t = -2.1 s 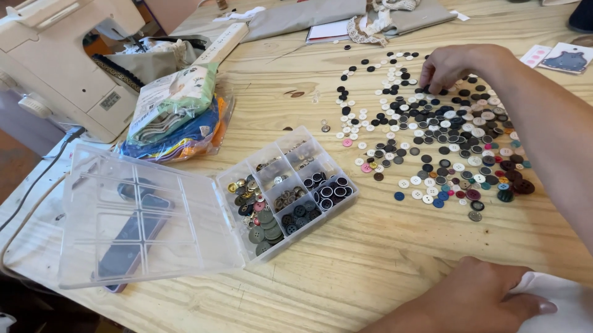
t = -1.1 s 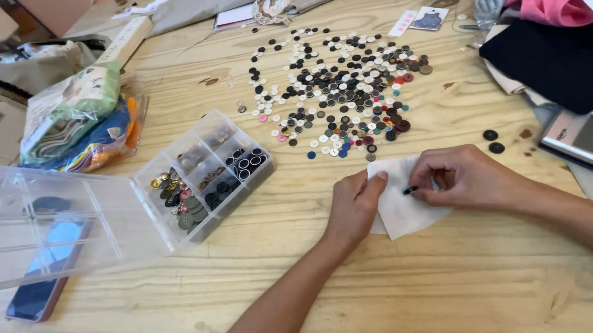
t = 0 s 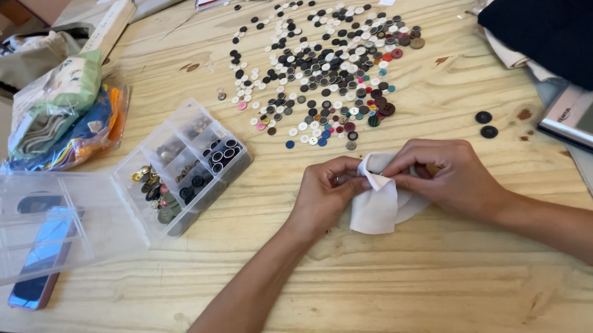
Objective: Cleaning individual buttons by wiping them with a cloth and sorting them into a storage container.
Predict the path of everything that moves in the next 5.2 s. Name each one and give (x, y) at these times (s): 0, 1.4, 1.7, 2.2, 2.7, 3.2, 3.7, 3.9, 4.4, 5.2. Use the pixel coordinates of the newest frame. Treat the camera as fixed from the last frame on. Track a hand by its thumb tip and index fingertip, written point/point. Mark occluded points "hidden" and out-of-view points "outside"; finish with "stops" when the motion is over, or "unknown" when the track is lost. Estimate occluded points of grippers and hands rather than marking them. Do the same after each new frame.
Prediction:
white cloth: (382, 196) (379, 197) (368, 186) (359, 184) (362, 188) (360, 187) (365, 191) (367, 195) (374, 201) (368, 200)
left hand: (373, 182)/(375, 169) (374, 179)/(377, 170) (365, 169)/(370, 151) (359, 164)/(363, 157) (366, 170)/(364, 164) (363, 168)/(363, 163) (368, 176)/(366, 167) (370, 177)/(371, 170) (376, 184)/(377, 178) (372, 183)/(375, 171)
right hand: (389, 182)/(383, 179) (397, 174)/(376, 173) (389, 177)/(364, 167) (393, 186)/(360, 171) (392, 187)/(377, 183) (410, 183)/(366, 169) (382, 174)/(373, 167) (377, 177)/(372, 173) (380, 179)/(377, 173) (382, 172)/(373, 173)

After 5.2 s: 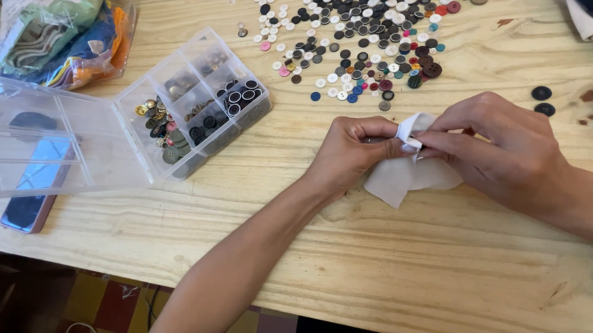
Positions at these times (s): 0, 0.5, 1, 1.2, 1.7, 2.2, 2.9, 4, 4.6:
white cloth: (406, 166) (418, 179) (410, 179) (408, 179) (411, 178) (416, 178) (415, 193) stops
left hand: (414, 149)/(417, 137) (417, 152)/(424, 146) (418, 149)/(416, 145) (416, 148)/(417, 144) (429, 158)/(433, 147) (418, 149)/(428, 138) (423, 161)/(422, 161) (430, 170)/(435, 160) (419, 154)/(416, 166)
right hand: (431, 136)/(422, 136) (414, 161)/(429, 144) (414, 166)/(425, 140) (418, 165)/(419, 132) (422, 144)/(445, 153) (417, 160)/(439, 140) (417, 182)/(440, 155) (435, 142)/(441, 152) (414, 162)/(423, 144)

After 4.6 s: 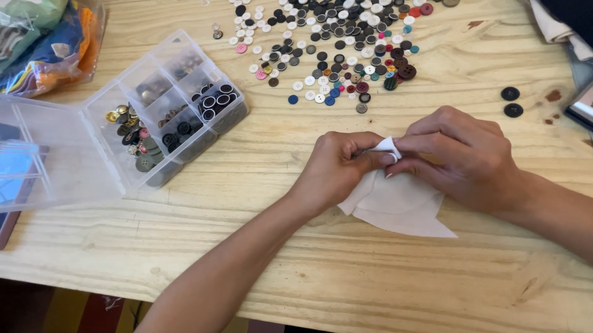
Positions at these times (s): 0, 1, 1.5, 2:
white cloth: (394, 194) (385, 186) (387, 163) (260, 100)
black button: hidden (342, 222) (326, 187) (314, 160)
left hand: (395, 154)/(392, 167) (394, 143)/(392, 153) (373, 123)/(386, 121) (184, 69)/(195, 65)
right hand: (389, 163)/(398, 145) (395, 160)/(399, 146) (354, 297)/(309, 284) (306, 169)/(299, 162)

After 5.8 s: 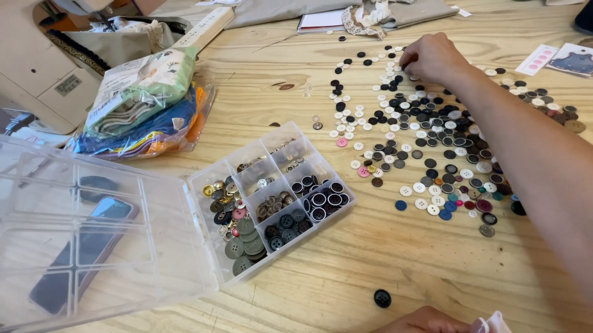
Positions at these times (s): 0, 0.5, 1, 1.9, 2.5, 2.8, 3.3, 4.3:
black button: hidden (527, 330) outside hidden hidden hidden hidden hidden
right hand: (409, 71)/(401, 66) (547, 299)/(501, 287) outside outside outside outside outside/(581, 323) (592, 313)/(568, 313)

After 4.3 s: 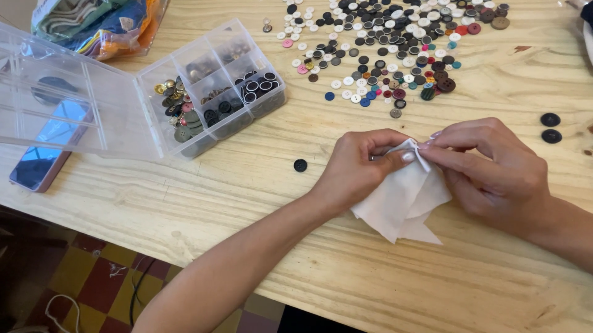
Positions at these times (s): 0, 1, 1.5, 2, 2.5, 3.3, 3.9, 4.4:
white cloth: (404, 197) (399, 193) (398, 200) (403, 201) (411, 188) (419, 194) (419, 201) (415, 198)
black button: hidden hidden (411, 156) (421, 161) (439, 146) hidden hidden hidden
left hand: (414, 155)/(418, 154) (415, 152)/(421, 146) (414, 164)/(422, 153) (415, 166)/(416, 158) (417, 149)/(431, 139) (429, 172)/(432, 151) (429, 184)/(430, 166) (436, 177)/(427, 158)
right hand: (442, 153)/(423, 152) (440, 154)/(421, 151) (440, 152)/(421, 152) (434, 161)/(428, 154) (443, 142)/(447, 142) (447, 161)/(440, 163) (439, 171)/(442, 173) (434, 157)/(440, 165)

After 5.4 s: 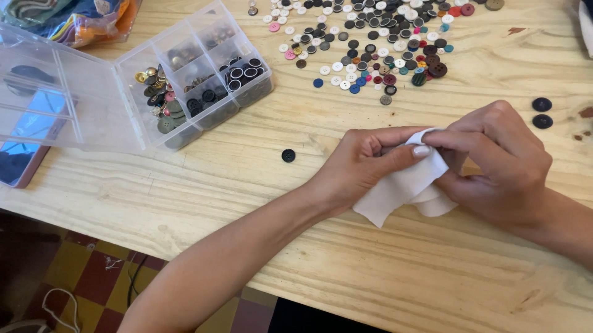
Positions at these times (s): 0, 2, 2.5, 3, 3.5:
white cloth: (408, 179) (418, 233) (425, 213) (434, 189) (445, 160)
black button: hidden hidden (337, 140) (312, 141) (312, 141)
left hand: (422, 149)/(443, 135) (422, 176)/(425, 171) unknown

